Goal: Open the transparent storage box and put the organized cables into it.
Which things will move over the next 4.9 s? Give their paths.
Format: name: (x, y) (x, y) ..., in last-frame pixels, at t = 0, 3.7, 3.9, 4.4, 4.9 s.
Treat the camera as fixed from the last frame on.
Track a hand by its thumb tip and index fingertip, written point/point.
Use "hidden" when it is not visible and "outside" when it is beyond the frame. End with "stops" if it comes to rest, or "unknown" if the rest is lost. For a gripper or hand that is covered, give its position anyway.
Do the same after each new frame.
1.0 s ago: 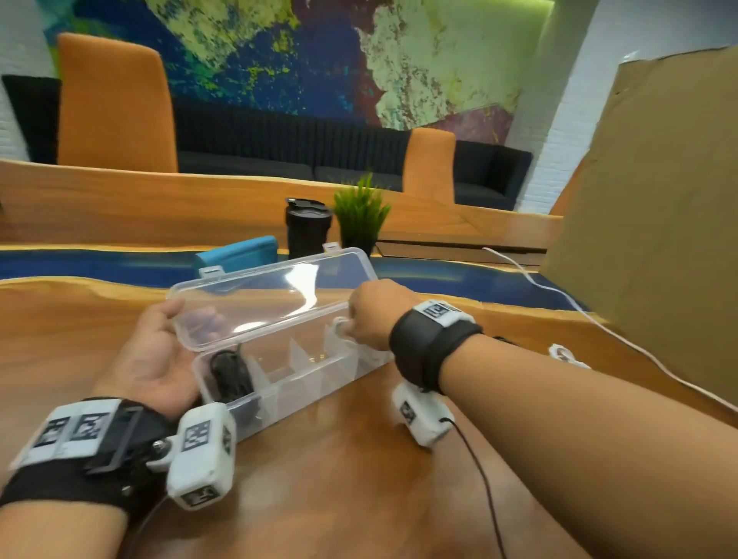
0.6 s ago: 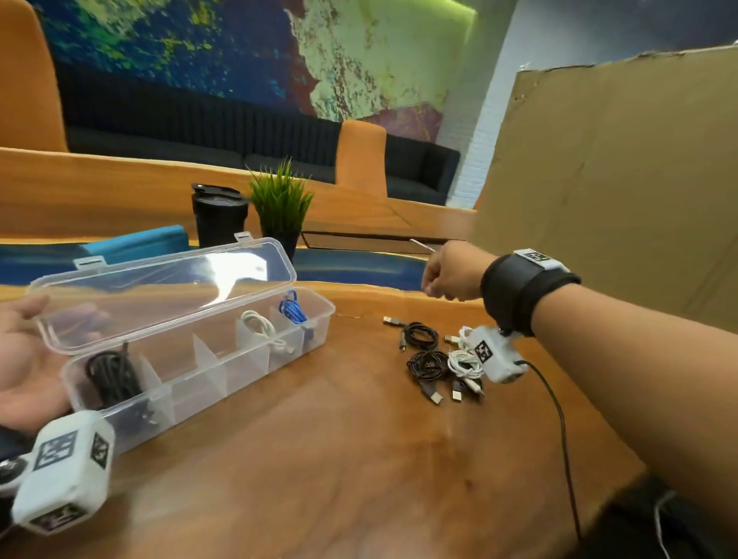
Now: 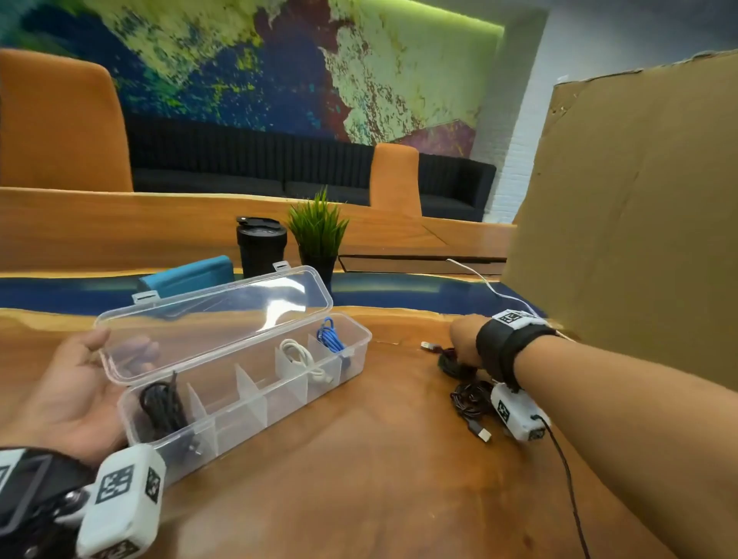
transparent storage box: (236, 369) (219, 376) (216, 375) hidden hidden
coiled black cable: (454, 363) (260, 379) stops
left hand: (119, 328)/(146, 335) (108, 334)/(154, 326) (121, 316)/(161, 317) unknown
right hand: (458, 360)/(466, 351) (334, 313)/(346, 318) (331, 321)/(344, 322) unknown

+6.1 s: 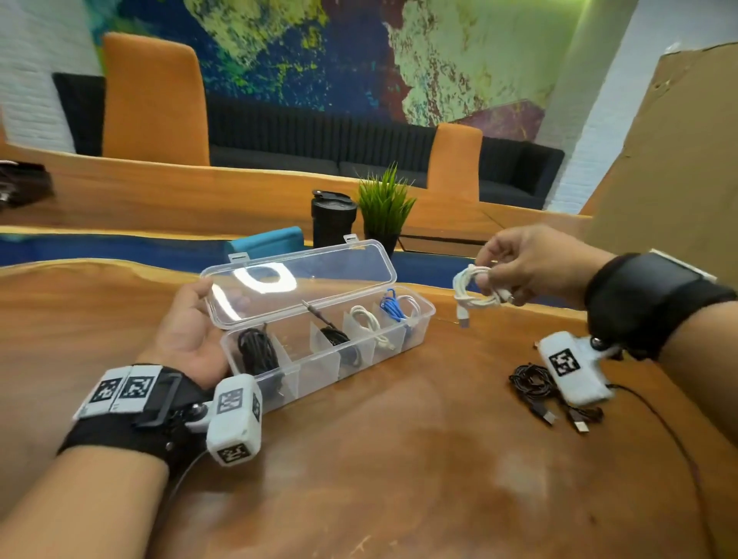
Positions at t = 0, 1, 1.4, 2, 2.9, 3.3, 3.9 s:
transparent storage box: (319, 326) hidden hidden hidden (294, 315) (305, 318) (324, 323)
white USB cable coil: (476, 287) (385, 323) stops
cream USB cable coil: (596, 366) (596, 366) (596, 366) (472, 361) (276, 353) (328, 352) (328, 352)
right hand: (477, 281)/(480, 273) (432, 270)/(420, 273) unknown

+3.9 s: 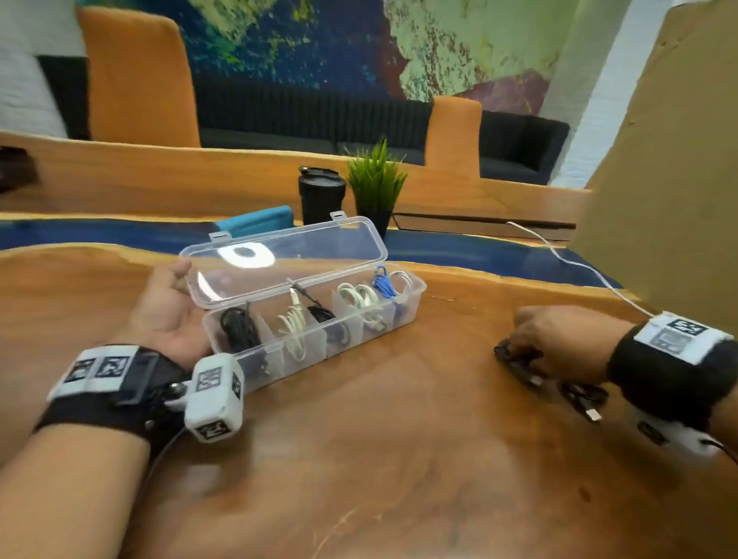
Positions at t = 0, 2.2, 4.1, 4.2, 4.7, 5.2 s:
transparent storage box: (302, 302) (305, 302) (300, 307) (308, 302) (299, 312) (285, 313)
black USB cable coil: (515, 358) (275, 322) stops
small black cable coil: hidden (524, 313) (341, 311) stops
dark USB cable bundle: (583, 398) (583, 398) (577, 385) (556, 364) (253, 295) (241, 336)
left hand: (232, 255)/(278, 266) (243, 259)/(291, 289) (238, 265)/(270, 260) (237, 251)/(280, 262) (192, 262)/(210, 281) (191, 260)/(210, 282)
right hand: (525, 365)/(509, 359) (510, 305)/(519, 310) (571, 376)/(591, 382) (557, 357)/(577, 363) (278, 278)/(283, 278) (238, 318)/(248, 318)

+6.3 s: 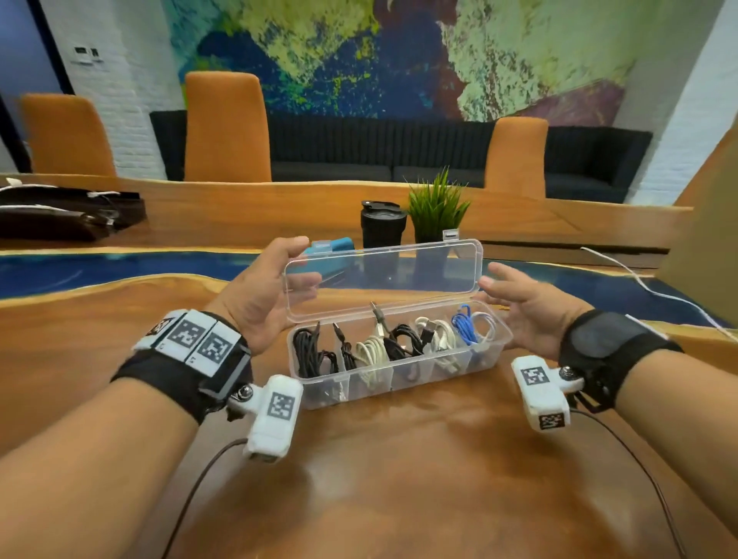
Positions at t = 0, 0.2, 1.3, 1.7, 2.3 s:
transparent storage box: (392, 328) (405, 326) (408, 359) stops
left hand: (310, 239)/(316, 256) (318, 236)/(326, 256) (340, 355)/(332, 349) (339, 363)/(332, 347) (344, 365)/(334, 351)
right hand: (480, 285)/(489, 264) (494, 283)/(488, 265) (486, 370)/(484, 358) (490, 375)/(483, 351) (488, 378)/(496, 367)

